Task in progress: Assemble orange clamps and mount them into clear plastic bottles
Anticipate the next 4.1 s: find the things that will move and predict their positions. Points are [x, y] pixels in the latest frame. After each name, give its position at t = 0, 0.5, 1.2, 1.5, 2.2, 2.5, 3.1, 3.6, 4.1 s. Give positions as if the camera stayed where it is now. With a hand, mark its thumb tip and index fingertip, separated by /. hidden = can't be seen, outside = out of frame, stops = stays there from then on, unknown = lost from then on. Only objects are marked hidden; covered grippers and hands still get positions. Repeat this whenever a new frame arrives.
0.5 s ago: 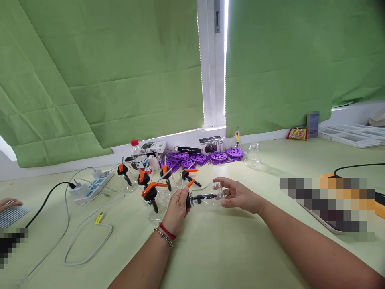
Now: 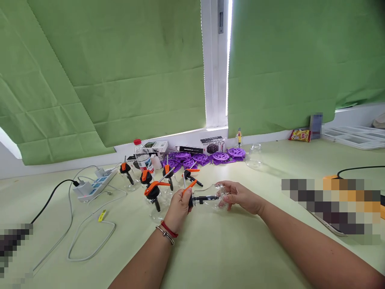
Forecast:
clear bottle with orange and black pump head: [206, 197] [205, 201] [186, 200] [175, 191] [172, 195] stops
orange and black pump head: [190, 176] [190, 176] [190, 176] [192, 176] [204, 190] [204, 205] [205, 201] [200, 201] [199, 200]
empty clear plastic bottle: [255, 156] [255, 156] [255, 156] [255, 156] [255, 156] [255, 156] [253, 156] [237, 163] [240, 175]
left hand: [191, 188]/[190, 199] [201, 199]/[192, 189] [188, 193]/[188, 181] [180, 190]/[183, 182] [202, 195]/[191, 183] [206, 198]/[200, 192] [207, 199]/[201, 203] [202, 195]/[197, 201] [198, 191]/[197, 200]
right hand: [223, 198]/[215, 186] [222, 221]/[211, 193] [198, 200]/[193, 190] [200, 191]/[198, 192] [223, 199]/[216, 202] [233, 178]/[232, 172] [245, 163]/[259, 158] [235, 174]/[242, 160] [249, 164]/[244, 169]

